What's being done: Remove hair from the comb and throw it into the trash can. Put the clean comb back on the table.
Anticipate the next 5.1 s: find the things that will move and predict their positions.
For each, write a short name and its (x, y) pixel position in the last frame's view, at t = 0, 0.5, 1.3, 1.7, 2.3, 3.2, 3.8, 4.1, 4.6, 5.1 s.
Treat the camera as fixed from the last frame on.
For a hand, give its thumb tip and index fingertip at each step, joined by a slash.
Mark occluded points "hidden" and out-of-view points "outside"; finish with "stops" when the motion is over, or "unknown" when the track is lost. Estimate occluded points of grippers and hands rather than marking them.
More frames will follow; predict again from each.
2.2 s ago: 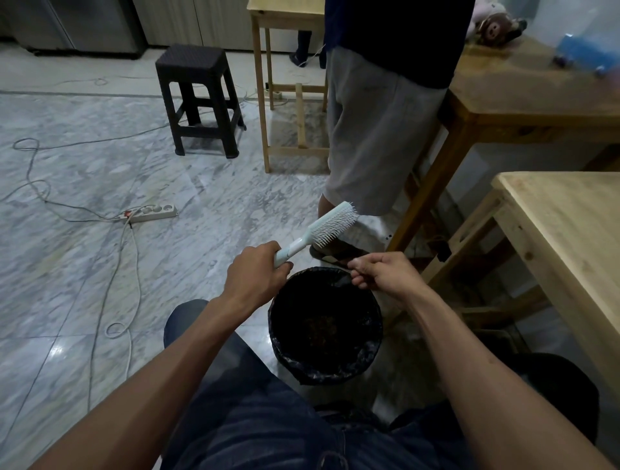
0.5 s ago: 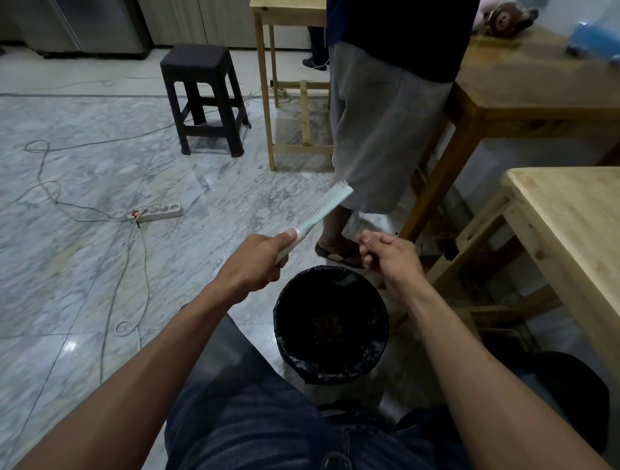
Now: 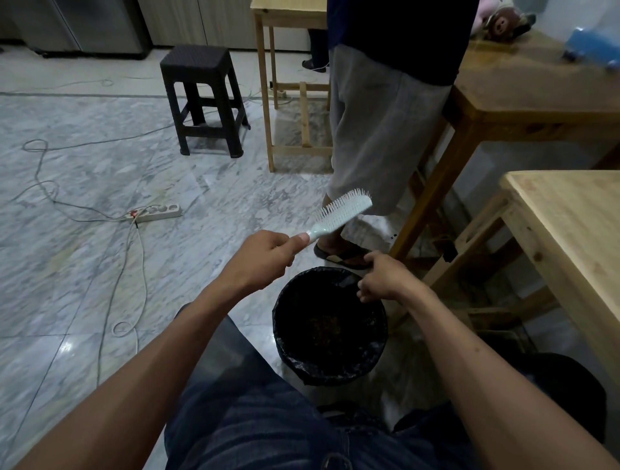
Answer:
light blue hairbrush: (324, 226) (328, 232) (315, 233) (340, 236) (352, 240) (320, 238) (329, 225) (357, 200) (595, 155) outside
left hand: (309, 231)/(287, 266) (315, 240)/(303, 271) (306, 242)/(277, 268) (310, 291)/(297, 289) (338, 273)/(323, 279) (296, 264)/(279, 270) (308, 255)/(290, 262) (332, 253)/(325, 243) (528, 203)/(527, 165) outside
right hand: (358, 285)/(364, 262) (344, 246)/(344, 223) (343, 268)/(336, 265) (355, 214)/(350, 222) (367, 224)/(359, 231) (366, 246)/(362, 273) (355, 213)/(349, 219) (392, 175)/(385, 182) outside outside

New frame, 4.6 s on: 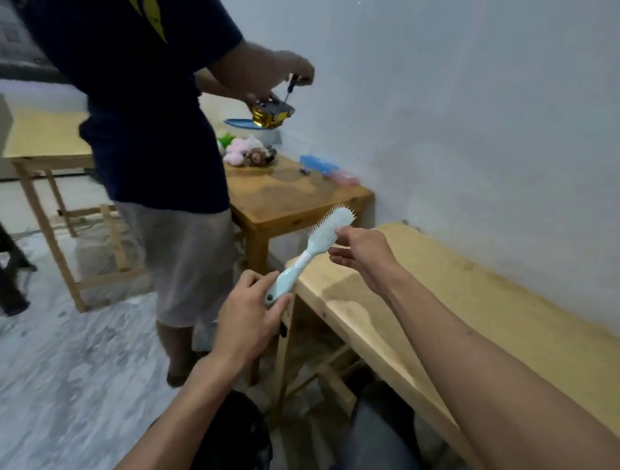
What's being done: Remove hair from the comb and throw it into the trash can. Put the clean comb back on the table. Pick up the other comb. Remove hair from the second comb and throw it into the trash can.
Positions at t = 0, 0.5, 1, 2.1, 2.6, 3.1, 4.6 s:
light blue hairbrush: (310, 253) (421, 255) (437, 263) (432, 261) stops
pink hairbrush: hidden hidden hidden hidden outside outside (180, 379)
clump of brown hair: hidden hidden hidden hidden outside outside (204, 340)
left hand: (290, 293)/(282, 267) (411, 271)/(403, 261) (437, 268)/(425, 260) (558, 314)/(522, 291) outside outside (195, 359)/(174, 411)
right hand: (337, 231)/(332, 238) (446, 242)/(445, 247) (462, 254)/(459, 260) (571, 256)/(574, 263) outside outside (217, 293)/(233, 294)

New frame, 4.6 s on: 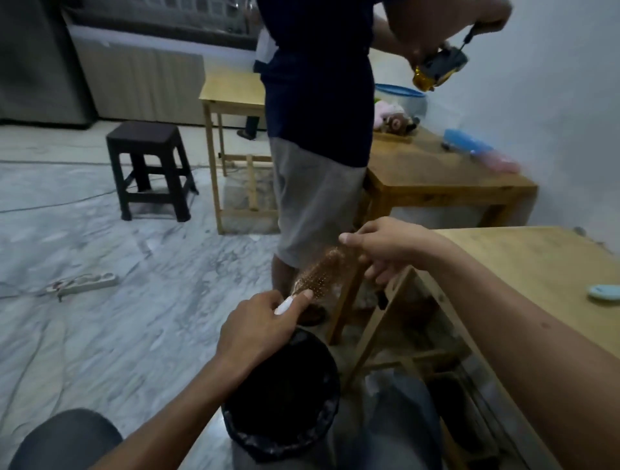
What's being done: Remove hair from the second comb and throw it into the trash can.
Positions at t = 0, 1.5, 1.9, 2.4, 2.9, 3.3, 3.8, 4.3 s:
pink hairbrush: (297, 295) (210, 323) (192, 317) (221, 316) (194, 302) (220, 304) (204, 282) (235, 295)
clump of brown hair: (321, 272) (232, 304) (209, 296) (241, 298) (214, 282) (240, 286) (224, 266) (253, 278)
left hand: (311, 285)/(282, 322) (218, 318)/(177, 357) (195, 310)/(163, 355) (225, 309)/(194, 345) (197, 289)/(168, 334) (226, 297)/(192, 338) (208, 275)/(179, 316) (239, 289)/(204, 325)
right hand: (341, 236)/(352, 243) (295, 303)/(294, 305) (307, 321)/(305, 317) (290, 302)/(288, 309) (301, 315)/(303, 324) (284, 320)/(289, 292) (294, 338)/(299, 348) (278, 315)/(275, 322)

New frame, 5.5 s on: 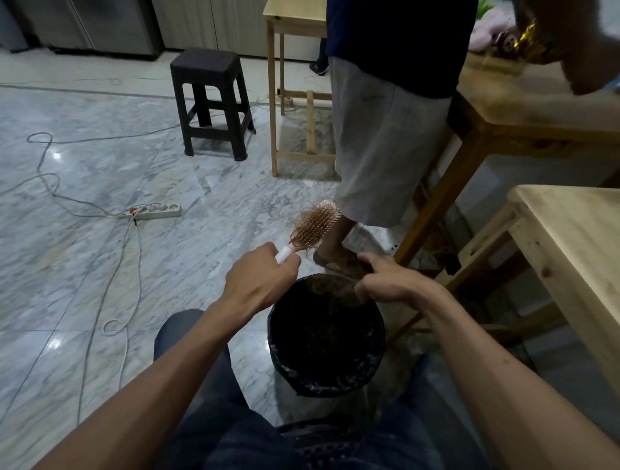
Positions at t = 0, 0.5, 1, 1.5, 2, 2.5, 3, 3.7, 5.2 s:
pink hairbrush: (295, 243) (293, 237) (308, 250) (258, 225) (307, 252) (287, 247) (294, 247) (285, 239) (291, 244)
clump of brown hair: (338, 289) (333, 293) (342, 298) (350, 312) (331, 305) (319, 312) (320, 329) stops
left hand: (292, 253)/(275, 269) (281, 254)/(276, 259) (296, 265)/(290, 270) (260, 248)/(260, 258) (299, 261)/(291, 279) (271, 251)/(280, 275) (278, 251)/(283, 278) (271, 244)/(273, 264) (278, 252)/(271, 265)
right hand: (359, 295)/(357, 255) (344, 271)/(343, 275) (324, 263)/(323, 267) (340, 262)/(349, 286) (316, 251)/(325, 240) (328, 265)/(326, 276) (328, 281)/(340, 245) (336, 284)/(331, 269) (340, 278)/(336, 267)

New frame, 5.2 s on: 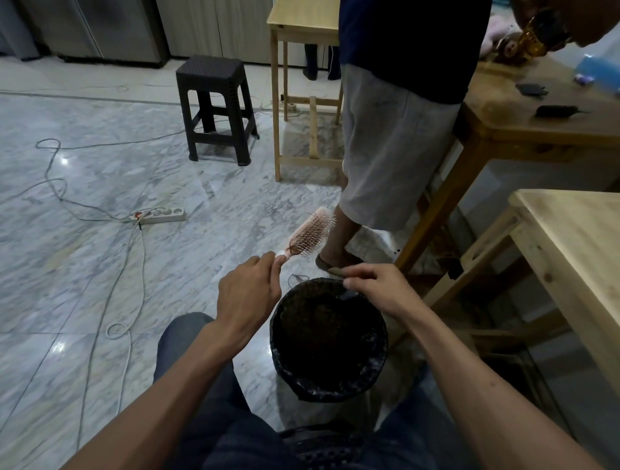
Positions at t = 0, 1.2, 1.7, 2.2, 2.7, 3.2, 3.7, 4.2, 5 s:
left hand: (281, 255)/(273, 269) (284, 246)/(276, 259) (296, 254)/(285, 265) (279, 246)/(272, 264) (287, 255)/(276, 263) (285, 255)/(277, 262) (279, 249)/(271, 255) (290, 259)/(279, 261) (282, 255)/(271, 258)
right hand: (342, 282)/(339, 271) (336, 285)/(335, 288) (334, 251)/(329, 270) (340, 286)/(341, 262) (340, 246)/(336, 260) (330, 258)/(336, 242) (339, 282)/(338, 284) (328, 254)/(325, 262) (341, 260)/(338, 269)

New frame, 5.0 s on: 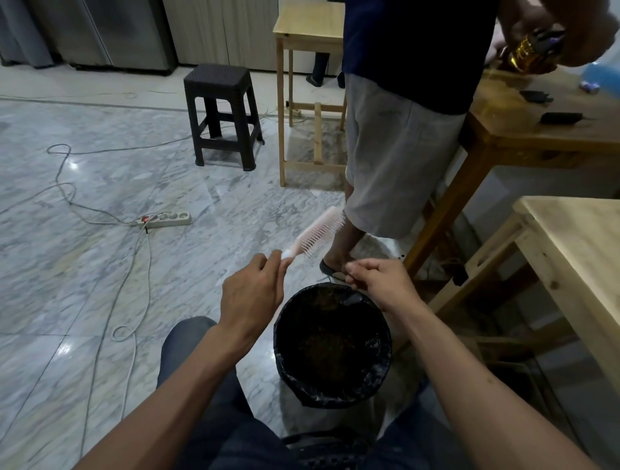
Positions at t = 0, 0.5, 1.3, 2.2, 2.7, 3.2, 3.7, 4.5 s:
pink hairbrush: (299, 247) (317, 251) (317, 251) (290, 252) (304, 257) (294, 256) (308, 271) (431, 213)
left hand: (286, 259)/(276, 263) (302, 262)/(292, 263) (299, 263)/(293, 260) (280, 263)/(272, 258) (291, 263)/(286, 270) (280, 265)/(274, 272) (292, 269)/(285, 297) (401, 255)/(401, 236)
right hand: (345, 265)/(342, 274) (334, 253)/(330, 250) (324, 262)/(320, 267) (347, 317)/(342, 304) (331, 239)/(334, 247) (350, 274)/(347, 283) (341, 248)/(342, 242) (487, 185)/(490, 176)

